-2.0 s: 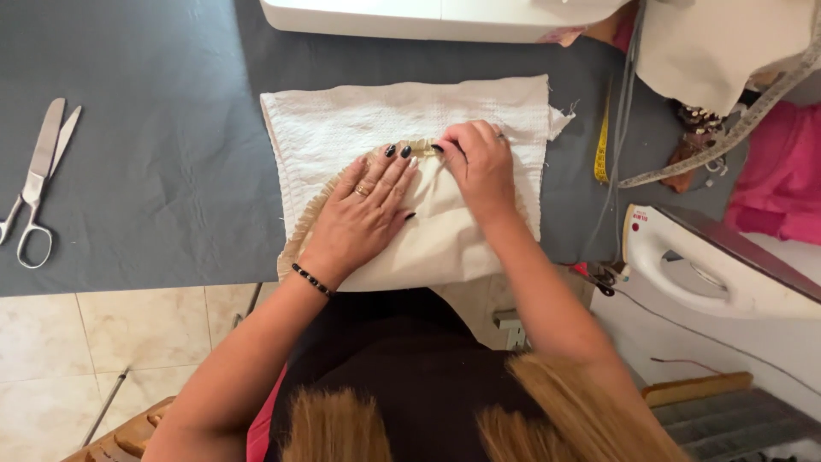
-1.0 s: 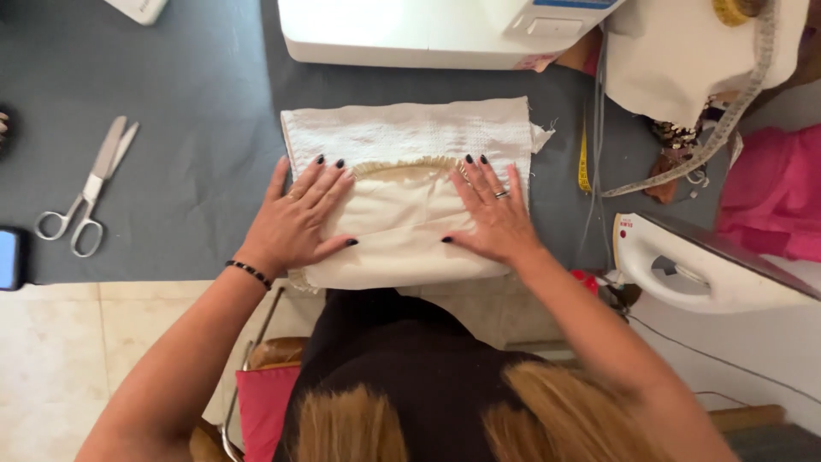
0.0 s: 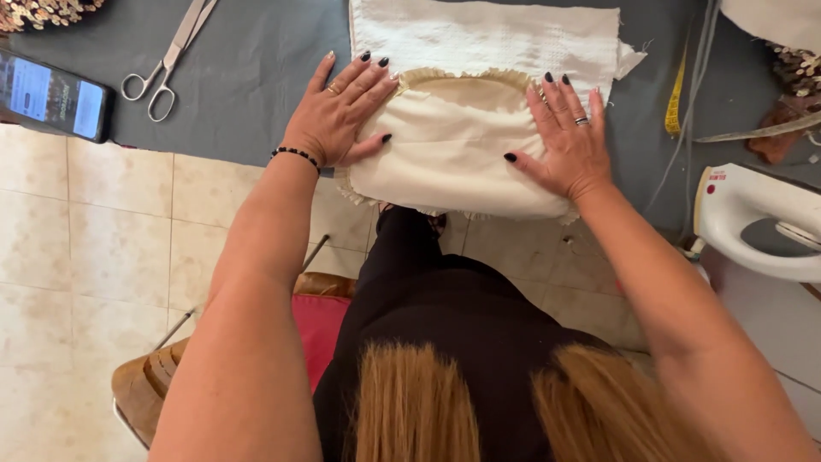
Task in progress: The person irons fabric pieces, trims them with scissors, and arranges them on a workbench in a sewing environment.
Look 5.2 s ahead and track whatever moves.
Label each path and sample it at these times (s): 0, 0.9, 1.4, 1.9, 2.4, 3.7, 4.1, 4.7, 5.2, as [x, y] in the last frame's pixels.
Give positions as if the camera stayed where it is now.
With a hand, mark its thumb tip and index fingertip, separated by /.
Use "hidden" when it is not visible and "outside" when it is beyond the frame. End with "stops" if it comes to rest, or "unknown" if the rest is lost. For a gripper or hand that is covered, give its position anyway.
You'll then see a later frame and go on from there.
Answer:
round cream ruffled fabric: [455, 154] [450, 155] [457, 160] [464, 182] [457, 163] [459, 151] [461, 152] [464, 143] [465, 145]
left hand: [386, 139]/[395, 80] [381, 137]/[389, 80] [397, 123]/[379, 108] [380, 128]/[370, 152] [439, 85]/[425, 81] [404, 69]/[379, 83] [450, 80]/[420, 69] [446, 48]/[427, 68] [441, 51]/[420, 67]
right hand: [510, 154]/[529, 87] [500, 153]/[523, 87] [523, 119]/[540, 101] [560, 116]/[556, 131] [483, 77]/[487, 70] [507, 60]/[533, 74] [492, 64]/[506, 58] [494, 55]/[514, 63] [504, 84]/[522, 66]

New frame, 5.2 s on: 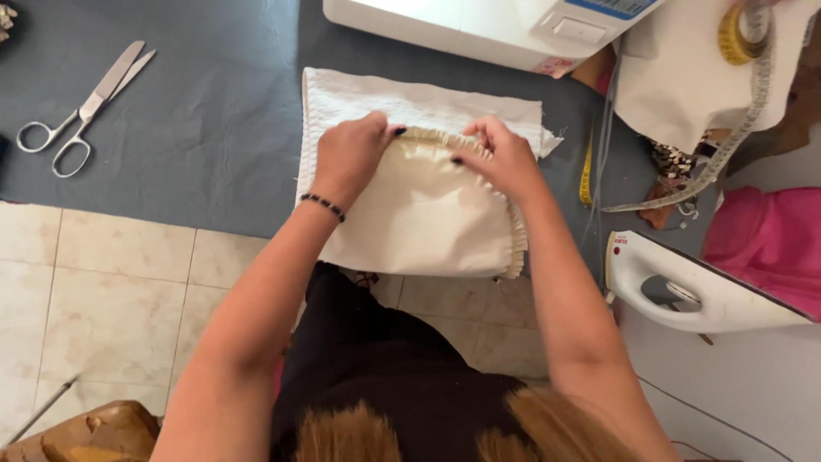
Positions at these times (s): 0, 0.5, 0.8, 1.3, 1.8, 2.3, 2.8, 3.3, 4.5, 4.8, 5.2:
round cream ruffled fabric: [421, 216] [525, 132] [479, 177] [424, 244] [423, 226] [419, 228] [420, 213] [431, 194] [438, 184] stops
left hand: [400, 132]/[378, 142] [411, 35]/[308, 63] [366, 281]/[369, 286] [360, 331]/[357, 326] [403, 277]/[386, 202] [354, 281]/[366, 217] [333, 234]/[351, 211] [411, 136]/[391, 128] [437, 118]/[412, 116] [438, 104]/[424, 107] [471, 201]/[488, 161]
right hand: [456, 163]/[471, 148] [734, 101]/[758, 95] [628, 309]/[586, 293] [499, 328]/[493, 328] [424, 285]/[451, 213] [450, 288]/[474, 221] [478, 270]/[485, 227] [489, 145]/[491, 137] [460, 107]/[467, 117] [448, 107]/[465, 114] [488, 125]/[490, 120]

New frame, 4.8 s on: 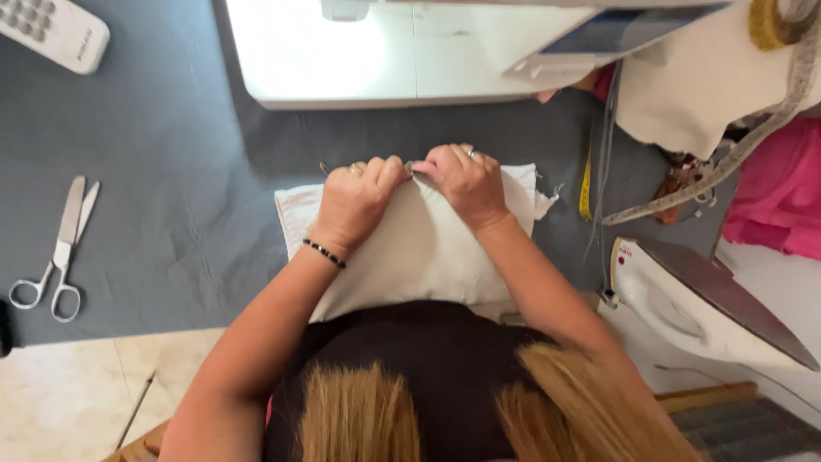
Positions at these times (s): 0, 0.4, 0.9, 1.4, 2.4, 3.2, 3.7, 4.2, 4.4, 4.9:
round cream ruffled fabric: [410, 254] [413, 256] [424, 255] [433, 256] [436, 265] [421, 271] [368, 267] [349, 269] stops
white clothes iron: [699, 305] [699, 305] [699, 305] [699, 305] [699, 305] [740, 285] [452, 269] [424, 254] [407, 257] [417, 250]
left hand: [404, 175]/[390, 178] [454, 264]/[467, 223] [461, 270]/[476, 209] [414, 256]/[425, 193] [437, 251]/[452, 191] [378, 244]/[390, 197] [342, 210]/[361, 187] [331, 206]/[349, 190] [307, 248]/[302, 232] [296, 266]/[275, 263]
right hand: [416, 170]/[436, 169] [463, 180]/[465, 171] [497, 204]/[511, 212] [446, 272]/[480, 208] [504, 255]/[530, 221] [724, 336]/[741, 337] [457, 275]/[466, 233] [435, 275]/[437, 234] [424, 281]/[420, 246] [420, 268]/[422, 228]

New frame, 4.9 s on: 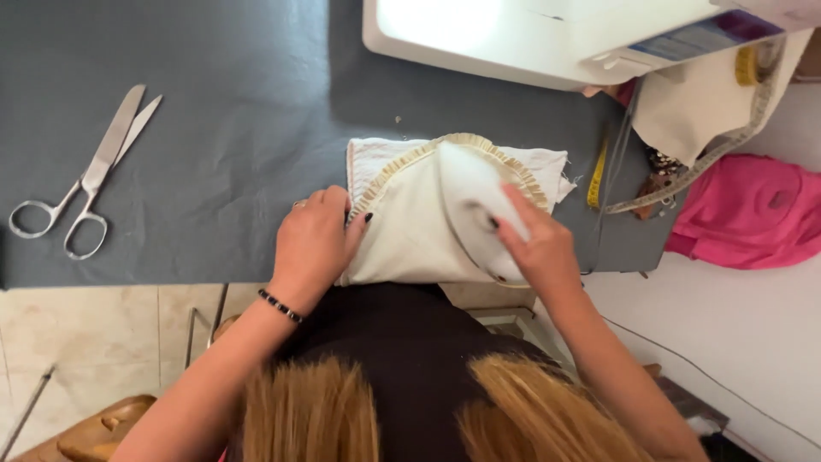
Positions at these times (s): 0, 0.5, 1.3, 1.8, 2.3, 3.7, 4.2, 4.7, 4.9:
round cream ruffled fabric: [421, 228] [434, 227] [424, 228] [436, 232] [460, 241] [470, 244] [467, 238] [509, 257] [549, 312]
white clothes iron: [482, 212] [505, 210] [469, 212] [446, 227] [533, 234] [601, 314] [695, 274] [678, 277] [678, 277]
left hand: [362, 219]/[340, 214] [358, 216]/[339, 202] [351, 212]/[340, 215] [347, 202]/[343, 198] [455, 221]/[468, 171] [464, 181]/[491, 140] [482, 165]/[501, 139] [515, 201]/[517, 191] [535, 293]/[535, 284]
right hand: [493, 227]/[499, 189] [510, 219]/[525, 184] [472, 232]/[484, 191] [449, 260]/[453, 222] [540, 232]/[561, 203] [612, 318]/[627, 303] [699, 302]/[677, 286] [586, 296]/[601, 287] [526, 306]/[550, 267]

